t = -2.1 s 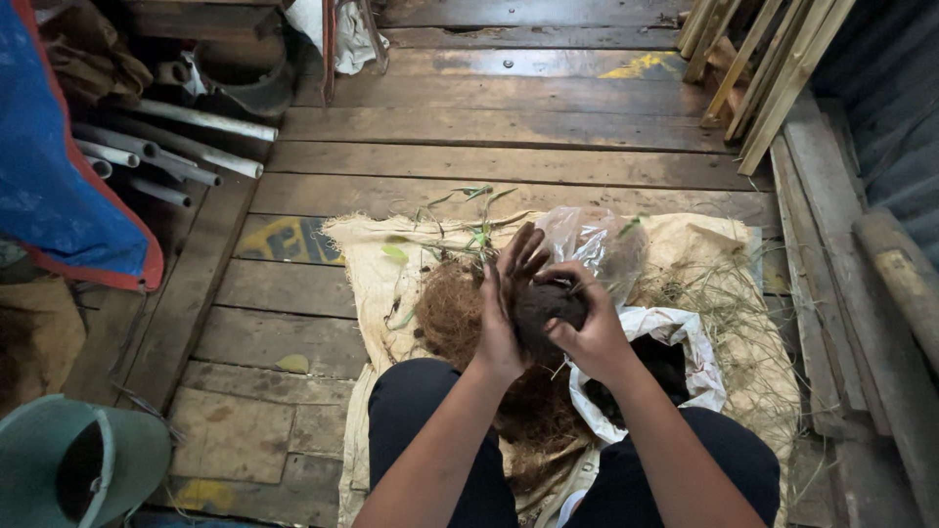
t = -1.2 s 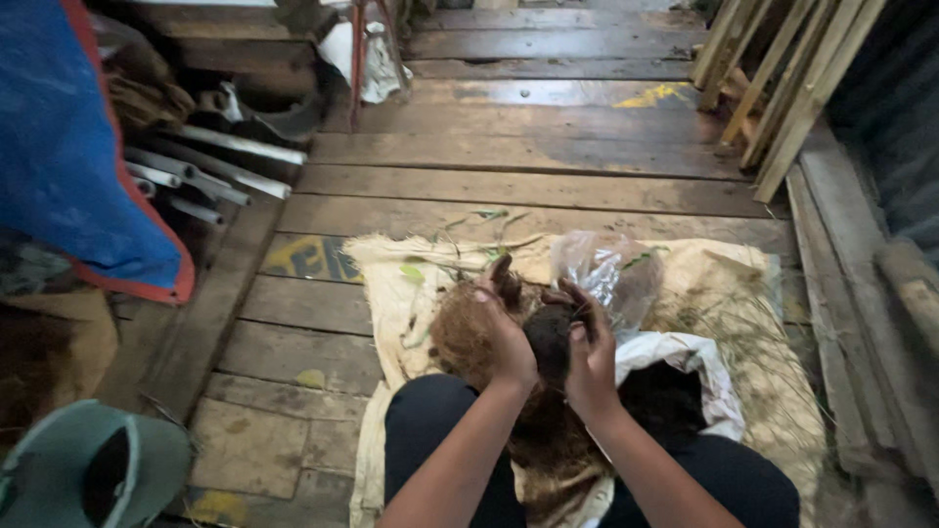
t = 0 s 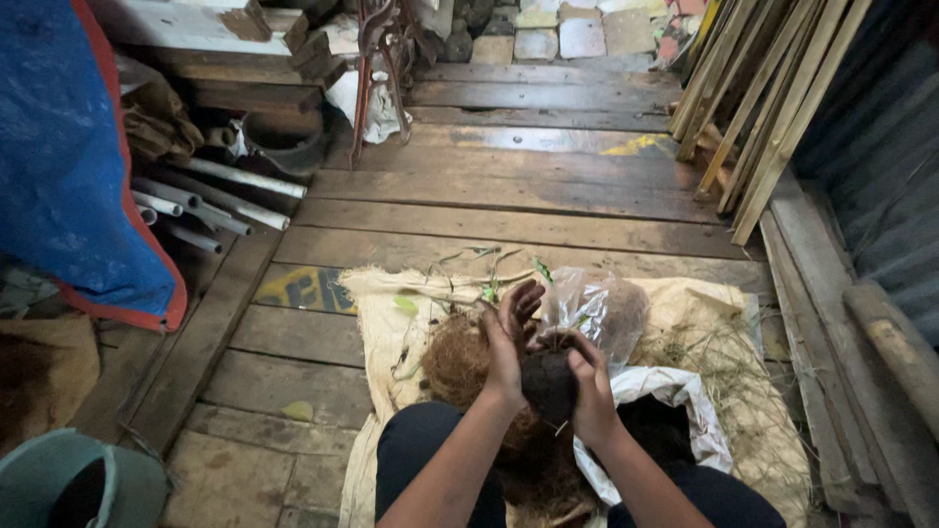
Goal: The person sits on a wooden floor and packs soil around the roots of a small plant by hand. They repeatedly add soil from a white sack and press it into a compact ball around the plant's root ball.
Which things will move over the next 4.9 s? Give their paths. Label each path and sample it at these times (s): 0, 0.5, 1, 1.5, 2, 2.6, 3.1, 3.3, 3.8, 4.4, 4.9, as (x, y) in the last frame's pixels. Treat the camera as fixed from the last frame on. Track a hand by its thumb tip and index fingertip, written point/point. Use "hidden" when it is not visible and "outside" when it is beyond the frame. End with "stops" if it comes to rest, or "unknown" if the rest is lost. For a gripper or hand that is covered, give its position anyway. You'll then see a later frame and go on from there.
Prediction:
dark soil ball with small plant: (549, 380) (591, 354) (607, 345) (607, 350) (618, 348) (614, 343) (623, 339) (628, 340) (612, 339) (604, 344) (597, 349)
left hand: (479, 306)/(532, 286) (539, 315)/(551, 302) (580, 352)/(584, 313) (566, 340)/(587, 321) (588, 357)/(595, 310) (566, 353)/(583, 299) (614, 371)/(604, 328) (622, 375)/(612, 332) (600, 366)/(603, 333) (594, 357)/(565, 312) (591, 361)/(567, 310)
right hand: (578, 349)/(562, 329) (633, 316)/(594, 310) (645, 312)/(616, 303) (648, 310)/(618, 303) (673, 308)/(624, 298) (677, 303)/(624, 293) (685, 305)/(635, 293) (687, 302)/(633, 295) (660, 297)/(612, 294) (660, 302)/(608, 292) (653, 311)/(605, 295)

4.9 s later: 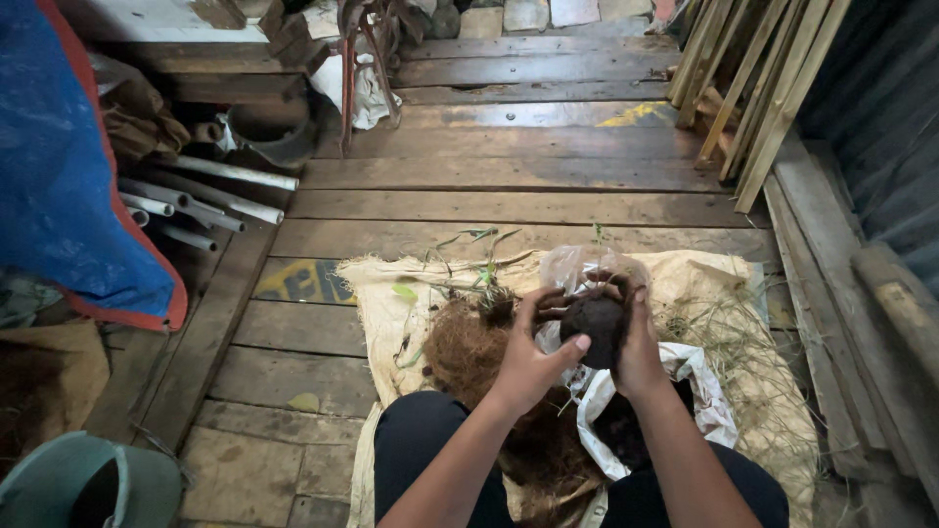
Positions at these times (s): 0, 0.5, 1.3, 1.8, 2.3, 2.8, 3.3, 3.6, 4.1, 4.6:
dark soil ball with small plant: (593, 329) (593, 334) (600, 332) (600, 327) (540, 345) (579, 337) (587, 339) (570, 328) (554, 335) (570, 327)
left hand: (586, 341)/(561, 291) (582, 341)/(561, 287) (581, 361)/(573, 315) (585, 365)/(575, 306) (476, 301)/(537, 281) (547, 310)/(562, 301) (579, 340)/(576, 311) (571, 327)/(556, 300) (517, 322)/(543, 280) (513, 323)/(535, 266)
right hand: (648, 287)/(600, 273) (642, 300)/(602, 280) (656, 291)/(610, 281) (654, 286)/(607, 276) (593, 309)/(559, 293) (666, 279)/(606, 275) (694, 272)/(653, 261) (645, 285)/(597, 271) (582, 313)/(546, 307) (597, 299)/(585, 295)

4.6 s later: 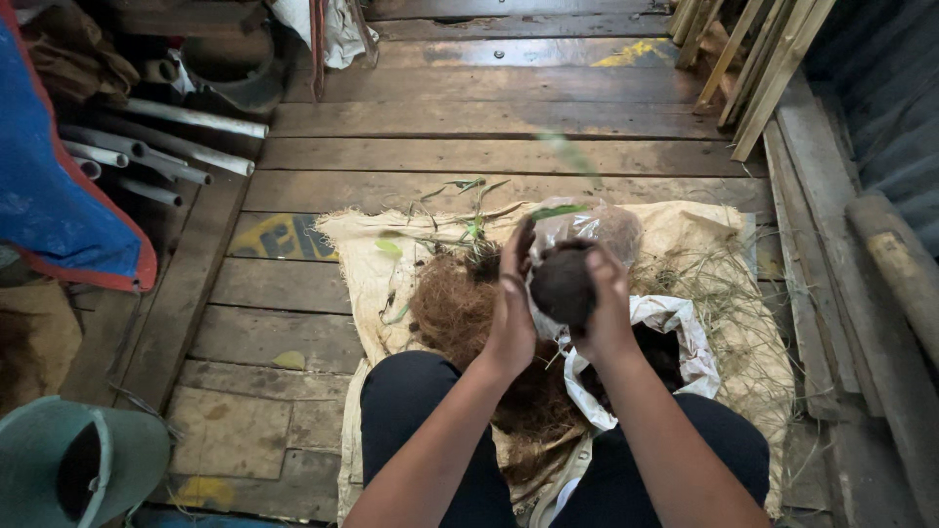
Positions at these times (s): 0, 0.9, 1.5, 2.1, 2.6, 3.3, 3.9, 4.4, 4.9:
dark soil ball with small plant: (565, 286) (562, 279) (541, 284) (546, 285) (549, 284) (568, 285) (579, 278) (558, 286) (548, 302)
left hand: (503, 284)/(528, 220) (571, 294)/(540, 245) (516, 319)/(493, 228) (496, 313)/(472, 234) (543, 308)/(509, 238) (559, 306)/(539, 246) (514, 304)/(537, 234) (488, 264)/(515, 239) (505, 270)/(541, 266)
right hand: (594, 256)/(581, 251) (620, 245)/(568, 224) (574, 277)/(548, 243) (549, 301)/(555, 241) (614, 301)/(575, 238) (608, 300)/(596, 245) (587, 282)/(595, 234) (543, 295)/(557, 249) (591, 261)/(571, 244)

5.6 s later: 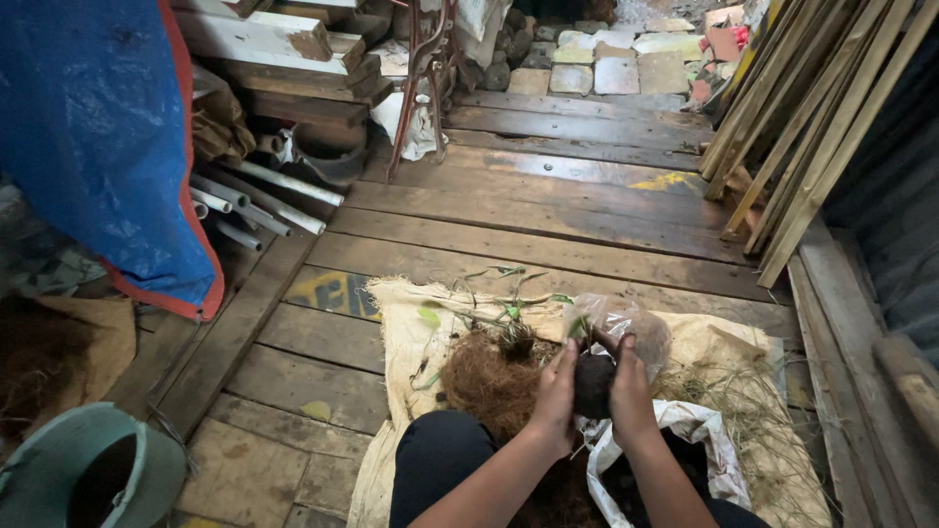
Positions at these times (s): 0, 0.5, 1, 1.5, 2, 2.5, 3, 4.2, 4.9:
dark soil ball with small plant: (593, 384) (589, 382) (586, 384) (584, 387) (576, 387) (580, 399) (569, 378) (619, 405) (605, 406)
left hand: (569, 340)/(594, 349) (556, 341)/(581, 350) (557, 342)/(587, 345) (552, 343)/(585, 351) (541, 331)/(599, 341) (547, 338)/(612, 356) (525, 328)/(583, 341) (553, 355)/(604, 362) (557, 355)/(614, 365)
right hand: (630, 339)/(594, 343) (627, 340)/(589, 339) (624, 342)/(590, 341) (633, 334)/(610, 331) (636, 342)/(624, 326) (623, 366)/(622, 344) (677, 336)/(635, 312) (618, 395)/(626, 378) (711, 403)/(724, 362)

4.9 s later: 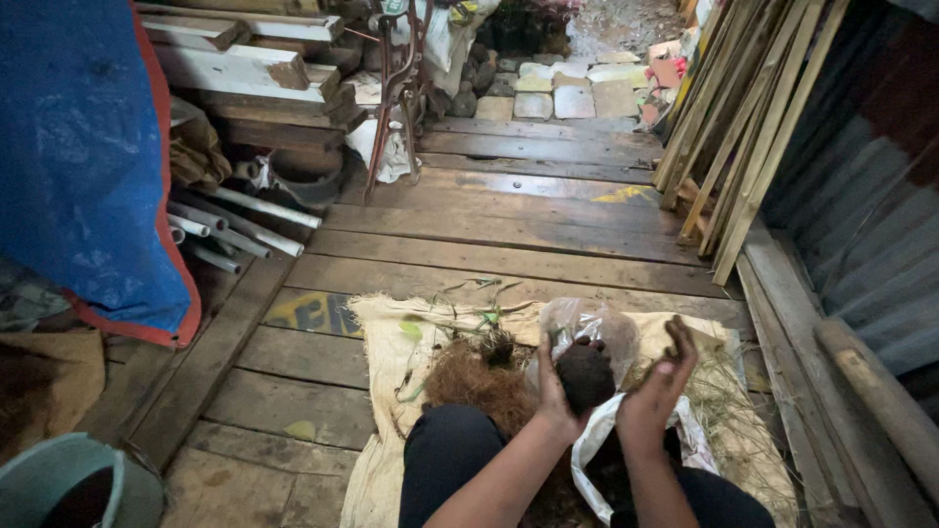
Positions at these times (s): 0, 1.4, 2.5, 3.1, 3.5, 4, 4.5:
dark soil ball with small plant: (584, 377) (578, 375) (575, 367) (565, 373) (570, 372) (589, 358) (582, 363)
left hand: (539, 335)/(589, 340) (533, 339)/(568, 338) (482, 327)/(505, 296) (498, 330)/(516, 288) (502, 325)/(518, 290) (545, 319)/(537, 291) (551, 336)/(579, 338)
right hand: (669, 355)/(679, 323) (632, 364)/(631, 328) (605, 348)/(587, 340) (604, 362)/(572, 328) (552, 384)/(570, 341) (573, 376)/(592, 330) (598, 353)/(604, 328)

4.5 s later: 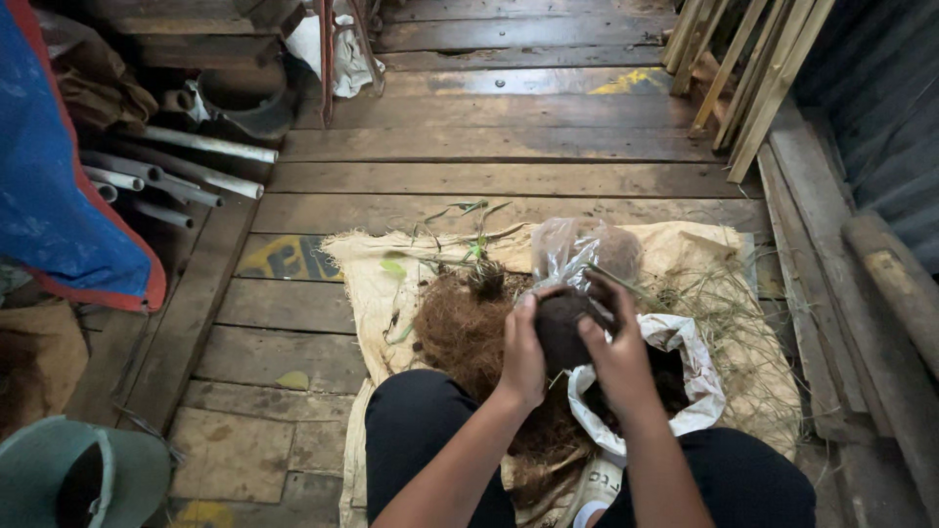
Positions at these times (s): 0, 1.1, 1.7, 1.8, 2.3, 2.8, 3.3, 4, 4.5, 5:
dark soil ball with small plant: (566, 329) (571, 347) (532, 334) (527, 336) (528, 345) (545, 346) (539, 344) (562, 363) (552, 367) (577, 346)
left hand: (528, 299)/(563, 295) (503, 291)/(569, 303) (469, 287)/(524, 295) (466, 286)/(524, 296) (484, 296)/(533, 307) (497, 310)/(545, 304) (498, 299)/(534, 307) (525, 315)/(554, 317) (507, 306)/(536, 326) (532, 307)/(562, 307)
right hand: (584, 321)/(592, 282) (645, 311)/(609, 284) (550, 358)/(555, 318) (537, 368)/(549, 321) (528, 390)/(577, 311) (543, 378)/(585, 307) (539, 365)/(576, 304) (622, 326)/(573, 287) (554, 363)/(553, 325) (586, 330)/(578, 311)

